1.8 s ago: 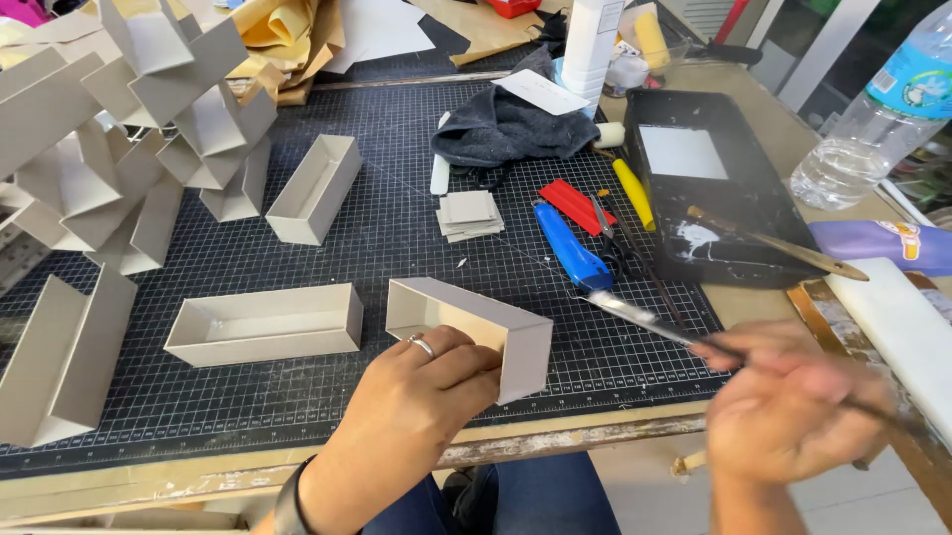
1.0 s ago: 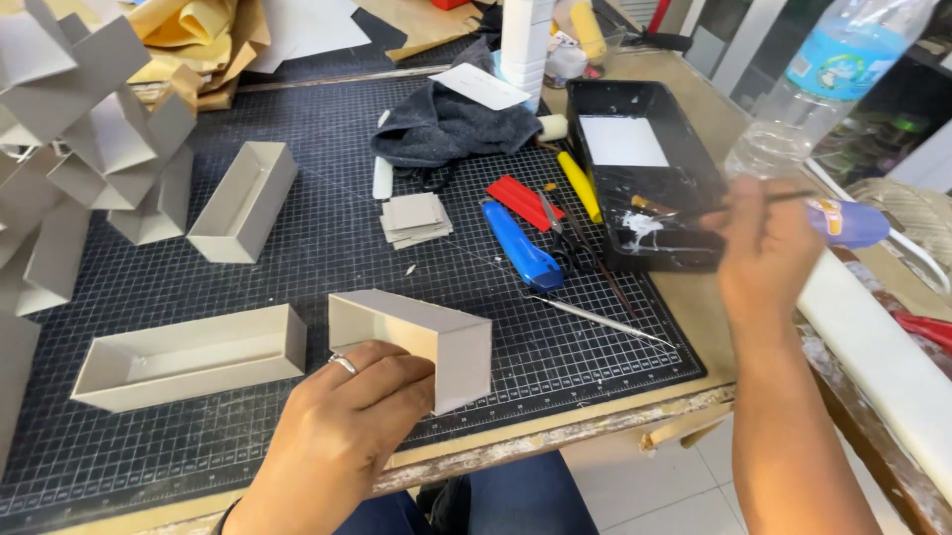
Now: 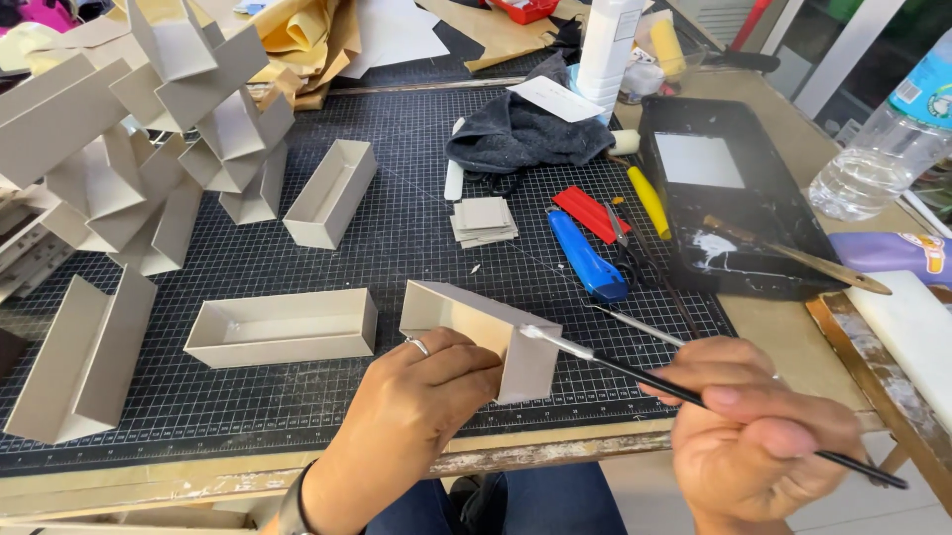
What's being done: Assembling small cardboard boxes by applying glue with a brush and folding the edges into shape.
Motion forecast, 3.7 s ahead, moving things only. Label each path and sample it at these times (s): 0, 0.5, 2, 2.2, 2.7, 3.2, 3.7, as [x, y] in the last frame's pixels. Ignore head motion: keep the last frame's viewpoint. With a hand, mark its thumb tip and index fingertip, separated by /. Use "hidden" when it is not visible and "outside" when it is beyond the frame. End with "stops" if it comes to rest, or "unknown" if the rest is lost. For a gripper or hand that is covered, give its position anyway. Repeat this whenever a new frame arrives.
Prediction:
black-handled glue brush: [699, 400] [698, 397] [704, 440] [719, 442] [705, 431] [729, 371] [691, 370]
right hand: [791, 436]/[755, 399] [781, 425]/[745, 400] [785, 472]/[744, 440] [808, 460]/[745, 447] [769, 404]/[718, 427] [817, 354]/[770, 363] [771, 357]/[738, 368]

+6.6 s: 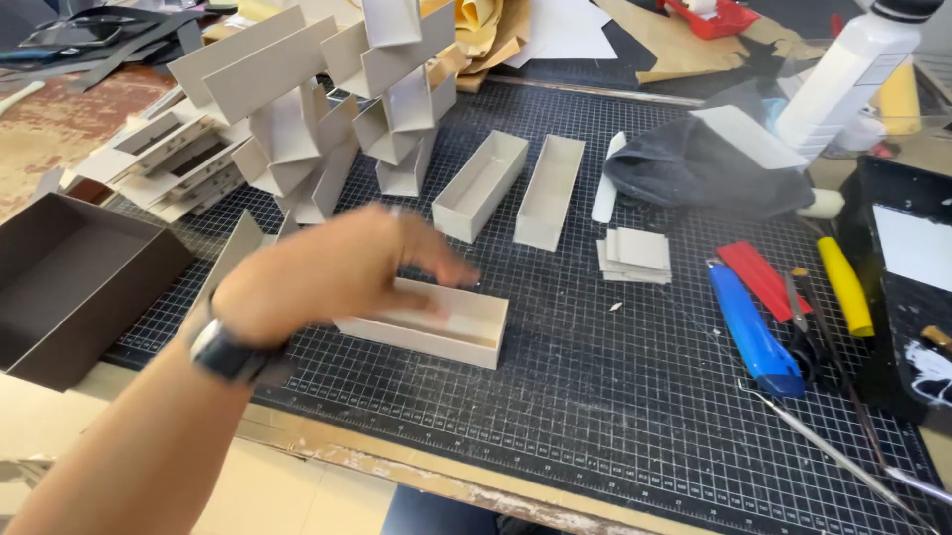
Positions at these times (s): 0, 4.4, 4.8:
U-shaped folded cardboard: [238, 256] [347, 310] [698, 439]
left hand: [446, 309]/[461, 295] [310, 325]/[352, 265] [584, 374]/[609, 394]

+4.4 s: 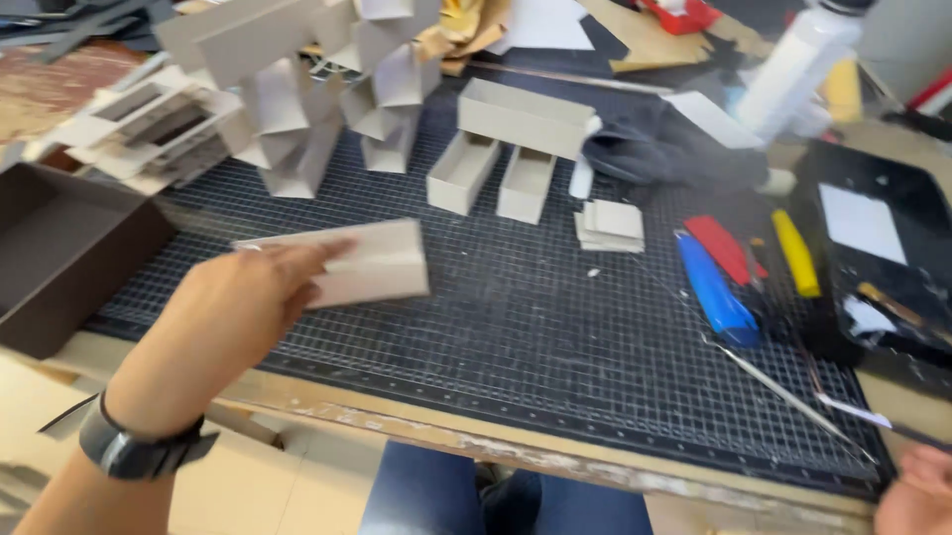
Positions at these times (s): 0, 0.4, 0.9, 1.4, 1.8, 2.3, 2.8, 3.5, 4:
black-handled glue brush: hidden outside outside outside outside outside outside [912, 465] [913, 469]
U-shaped folded cardboard: [350, 265] [618, 356] [633, 396] stops
small cardboard square: [617, 220] [617, 220] [619, 227] [611, 212] [660, 238] [668, 333] [685, 355] [694, 376] [694, 378]
left hand: [304, 294]/[345, 236] [569, 332]/[592, 350] [617, 232]/[635, 220] [613, 233]/[668, 171] [687, 268]/[711, 206] [698, 340]/[696, 319] [711, 354]/[709, 354] [719, 366]/[726, 367] [720, 369]/[724, 372]

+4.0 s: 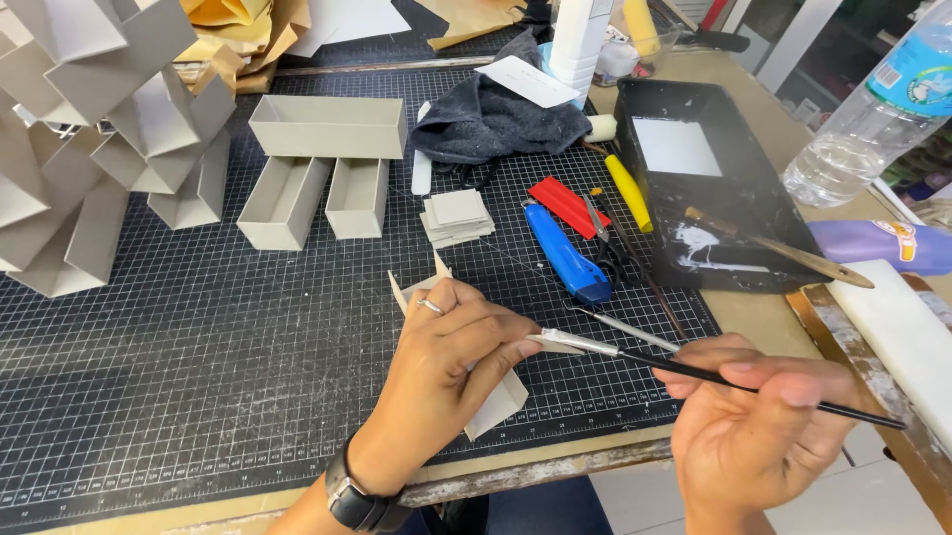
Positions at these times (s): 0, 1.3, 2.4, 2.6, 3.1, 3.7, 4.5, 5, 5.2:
black-handled glue brush: [714, 379] [810, 348] [752, 363] [763, 361] [750, 362] [697, 459] [739, 439] [757, 454] [790, 447]
small cardboard square: [547, 342] [534, 332] [536, 334] [540, 333] [537, 330] [521, 295] [546, 314] [552, 321] [552, 327]
left hand: [532, 343]/[540, 343] [523, 337]/[532, 331] [528, 338]/[540, 327] [526, 337]/[537, 327] [523, 336]/[528, 332] [500, 311]/[480, 319] [535, 325]/[506, 337] [543, 332]/[518, 341] [546, 335]/[521, 341]
right hand: [805, 375]/[769, 375] [882, 345]/[849, 341] [833, 349]/[784, 353] [844, 350]/[798, 350] [832, 355]/[782, 356] [798, 505]/[739, 451] [864, 513]/[794, 455] [890, 509]/[822, 454] [943, 523]/[862, 449]

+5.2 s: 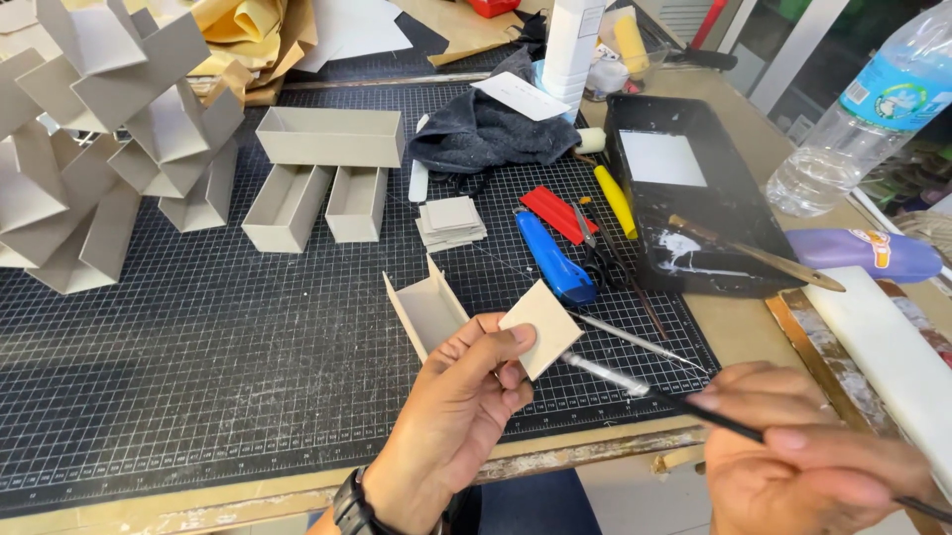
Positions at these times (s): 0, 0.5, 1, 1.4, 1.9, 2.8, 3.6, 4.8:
black-handled glue brush: [744, 431] [756, 430] [774, 413] [717, 439] [756, 418] [800, 240] [739, 381] [746, 360]
small cardboard square: [538, 328] [543, 331] [542, 332] [543, 333] [546, 337] [541, 341] [547, 358] [558, 373]
left hand: [527, 331]/[504, 337] [531, 334]/[505, 345] [530, 335]/[505, 343] [531, 335]/[509, 344] [535, 340]/[511, 348] [529, 343]/[515, 345] [533, 349]/[528, 365] [547, 363]/[545, 374]
right hand: [870, 494]/[810, 433] [886, 488]/[829, 434] [885, 474]/[825, 421] [836, 487]/[767, 443] [880, 467]/[814, 419] [787, 219]/[770, 232] [851, 363]/[781, 371] [849, 359]/[784, 362]

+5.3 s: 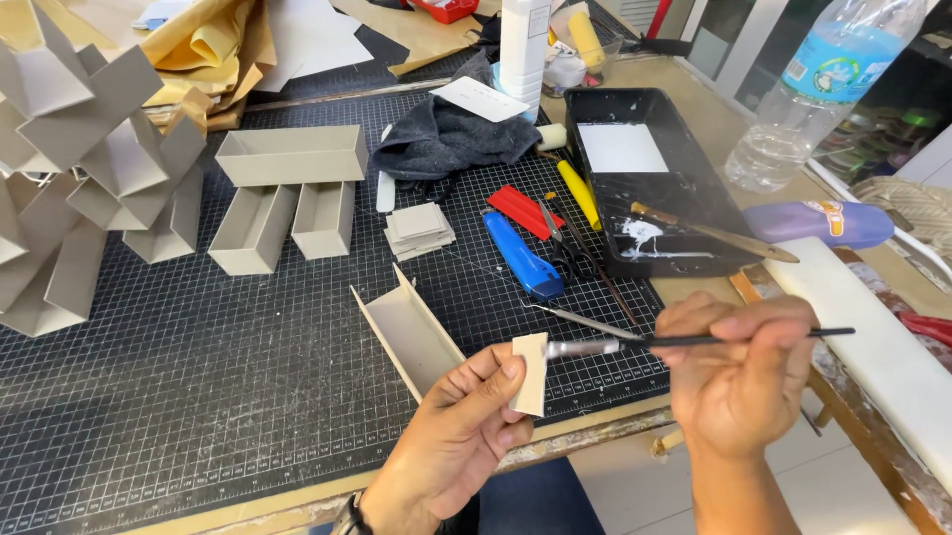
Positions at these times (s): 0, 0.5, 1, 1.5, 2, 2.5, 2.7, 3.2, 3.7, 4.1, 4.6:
black-handled glue brush: [699, 340] [716, 312] [723, 219] [748, 325] [731, 362] [732, 353] [731, 350] [724, 348] [728, 362] [763, 342] [750, 316]
small cardboard square: [528, 373] [534, 377] [534, 383] [533, 381] [533, 383] [537, 388] [536, 386] [535, 387] [537, 382] [531, 335] [515, 307]
left hand: [518, 365]/[521, 376] [526, 370]/[525, 381] [524, 371]/[534, 381] [520, 370]/[534, 377] [523, 375]/[533, 383] [525, 376]/[543, 375] [525, 377]/[544, 373] [522, 376]/[537, 381] [524, 370]/[534, 376] [516, 330]/[529, 333] [498, 299]/[512, 300]
right hand: [785, 330]/[731, 339] [802, 301]/[758, 307] [732, 201]/[717, 215] [838, 313]/[787, 316] [822, 351]/[767, 352] [818, 345]/[763, 341] [818, 350]/[765, 345] [810, 345]/[758, 344] [827, 360]/[774, 354] [881, 344]/[808, 329] [866, 307]/[791, 306]

